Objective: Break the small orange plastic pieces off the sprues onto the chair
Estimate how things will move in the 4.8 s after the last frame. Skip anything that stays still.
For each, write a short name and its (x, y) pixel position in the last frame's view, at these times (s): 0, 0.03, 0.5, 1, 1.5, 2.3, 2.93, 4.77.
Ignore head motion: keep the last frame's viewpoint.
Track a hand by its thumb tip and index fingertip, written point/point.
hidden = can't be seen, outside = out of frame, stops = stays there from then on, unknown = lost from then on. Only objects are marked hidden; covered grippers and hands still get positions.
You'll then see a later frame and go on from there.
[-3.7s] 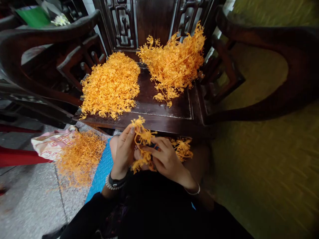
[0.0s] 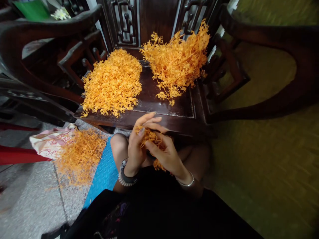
orange plastic branched sprue: (154, 145) (154, 146) (155, 155) (161, 155) (160, 153) (152, 164) (160, 155) (206, 198)
left hand: (143, 127)/(153, 115) (143, 128)/(153, 116) (144, 135)/(143, 150) (141, 132)/(145, 146) (141, 128)/(148, 125) (124, 128)/(133, 148) (158, 143)/(159, 149) unknown
right hand: (146, 140)/(142, 137) (146, 141)/(142, 139) (149, 149)/(157, 162) (160, 159)/(172, 167) (149, 146)/(156, 158) (162, 166)/(161, 188) (163, 140)/(154, 123) (198, 193)/(205, 214)

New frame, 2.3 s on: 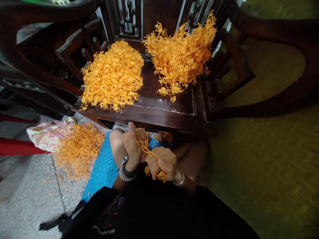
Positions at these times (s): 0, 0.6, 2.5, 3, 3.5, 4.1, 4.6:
orange plastic branched sprue: (152, 158) (161, 149) (203, 193) (189, 169) (179, 161) (156, 139) (162, 138)
left hand: (125, 121)/(133, 143) (159, 138)/(160, 144) unknown
right hand: (162, 160)/(160, 182) (165, 135)/(155, 118) (195, 188)/(201, 208) (195, 149)/(184, 166) (198, 148)/(189, 140) (169, 128)/(163, 120) (166, 129)/(161, 133)

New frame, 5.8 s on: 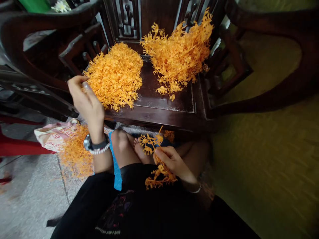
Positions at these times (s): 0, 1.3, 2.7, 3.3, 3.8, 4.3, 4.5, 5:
orange plastic branched sprue: (159, 163) (144, 165) (164, 143) (172, 132) (178, 126) (179, 126) (178, 129) (183, 139)
pile of small orange plastic pieces: (115, 78) (115, 78) (120, 80) (117, 80) (122, 83) (120, 80) (119, 79) (121, 73)
right hand: (155, 149)/(159, 165) (135, 159)/(143, 172) (160, 128)/(157, 128) (172, 127)/(166, 135) (176, 126)/(168, 134) (177, 125)/(170, 133) (176, 127)/(170, 136) (182, 134)/(175, 142)

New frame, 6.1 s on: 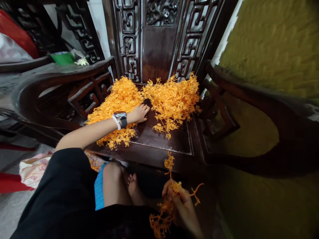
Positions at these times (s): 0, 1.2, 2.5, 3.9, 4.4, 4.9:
orange plastic branched sprue: (169, 198) (171, 208) (163, 228) outside (168, 203) (166, 233)
left hand: (147, 116)/(149, 108) (153, 132)/(154, 123) (137, 163)/(134, 171) (35, 183)/(59, 198) (143, 177)/(147, 188) (139, 184)/(137, 196)
right hand: (169, 187)/(165, 197) (168, 186)/(164, 196) (166, 206)/(157, 220) (195, 211)/(185, 225) (161, 186)/(158, 176) (153, 205)/(163, 225)

